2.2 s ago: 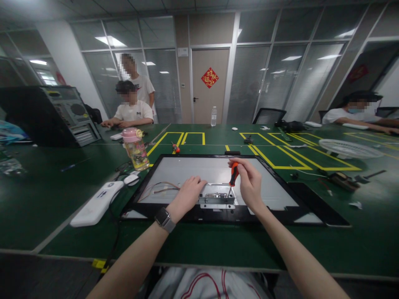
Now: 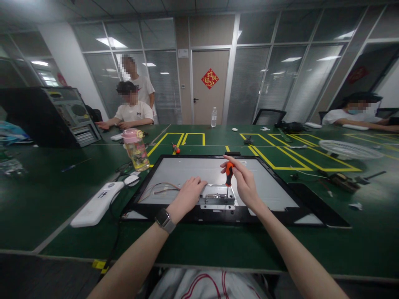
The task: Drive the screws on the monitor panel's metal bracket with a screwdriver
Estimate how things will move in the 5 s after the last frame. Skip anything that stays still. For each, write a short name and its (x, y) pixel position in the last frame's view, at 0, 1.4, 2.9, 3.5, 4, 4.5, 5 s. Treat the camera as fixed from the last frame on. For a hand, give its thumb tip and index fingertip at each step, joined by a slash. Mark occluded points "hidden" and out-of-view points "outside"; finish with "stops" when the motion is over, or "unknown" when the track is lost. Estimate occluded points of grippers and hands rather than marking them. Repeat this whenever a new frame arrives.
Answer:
orange and black screwdriver: (229, 178) (219, 180) (217, 183) stops
left hand: (195, 188)/(205, 186) (197, 189)/(207, 185) (198, 189)/(206, 185) (197, 189)/(206, 185) (204, 191)/(205, 188) stops
right hand: (232, 167)/(222, 158) (221, 172)/(223, 163) (226, 172)/(220, 172) (223, 175)/(218, 174) (223, 170)/(217, 166) (222, 169)/(219, 164) (224, 171)/(217, 166)

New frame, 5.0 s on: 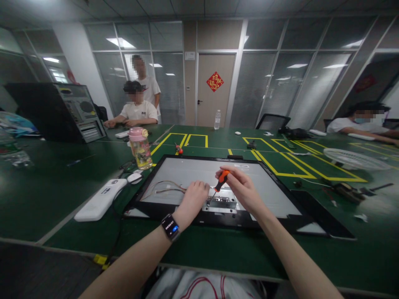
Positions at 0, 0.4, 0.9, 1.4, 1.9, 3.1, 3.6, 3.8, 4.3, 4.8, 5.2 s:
left hand: (204, 191)/(207, 189) (198, 190)/(205, 188) (199, 190)/(207, 187) (201, 177)/(205, 176) (187, 168)/(178, 181) (157, 153)/(162, 159) unknown
right hand: (227, 174)/(220, 169) (230, 173)/(222, 169) (230, 174)/(220, 166) (225, 176)/(221, 169) (224, 178)/(222, 169) (219, 180)/(210, 175) (217, 181)/(208, 176) (218, 180)/(210, 174) (222, 179)/(215, 173) stops

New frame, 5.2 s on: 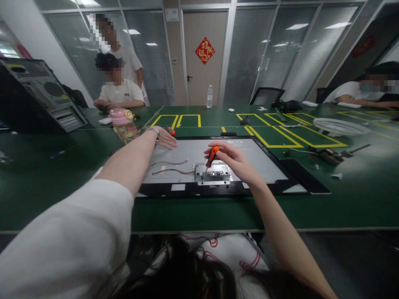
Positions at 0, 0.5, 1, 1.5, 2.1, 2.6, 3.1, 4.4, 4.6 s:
left hand: (164, 143)/(172, 149) (156, 146)/(168, 152) (153, 149)/(168, 154) (156, 146)/(169, 151) (159, 147)/(169, 152) (161, 140)/(171, 138) (138, 111)/(140, 106) (180, 146)/(181, 145) (180, 147)/(181, 145)

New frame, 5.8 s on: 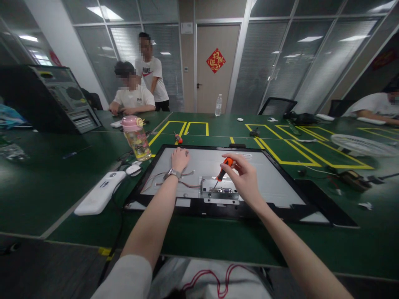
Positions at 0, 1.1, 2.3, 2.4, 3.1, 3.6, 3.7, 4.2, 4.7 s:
orange and black screwdriver: (222, 174) (226, 171) (245, 177) (244, 177) (233, 176) (241, 175) stops
left hand: (187, 156)/(188, 153) (202, 188)/(206, 178) unknown
right hand: (224, 164)/(221, 157) (230, 165)/(230, 149) (246, 171)/(249, 160) (245, 172)/(247, 160) (235, 170)/(228, 158) (248, 160)/(242, 160) (248, 159)/(242, 159) (248, 160)/(239, 160) (248, 161)/(243, 164)

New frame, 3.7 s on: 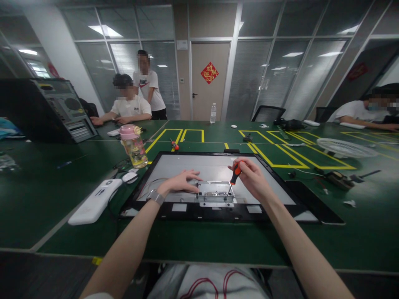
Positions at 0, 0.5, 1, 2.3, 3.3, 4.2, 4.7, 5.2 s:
left hand: (199, 193)/(202, 182) (199, 193)/(203, 181) (199, 193)/(203, 181) (199, 193)/(203, 180) (199, 178)/(200, 181) stops
right hand: (240, 162)/(235, 162) (239, 163)/(232, 163) (240, 164)/(235, 167) (240, 165)/(235, 162) (239, 165)/(233, 159) (240, 166)/(233, 160) (237, 170)/(235, 159) (242, 167)/(240, 168)

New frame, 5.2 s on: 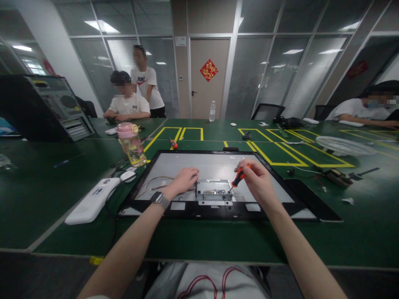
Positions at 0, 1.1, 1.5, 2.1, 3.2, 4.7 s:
right hand: (241, 166)/(239, 166) (235, 173)/(234, 162) (234, 175)/(234, 164) (233, 176)/(234, 160) (229, 182)/(230, 161) (230, 179)/(232, 161)

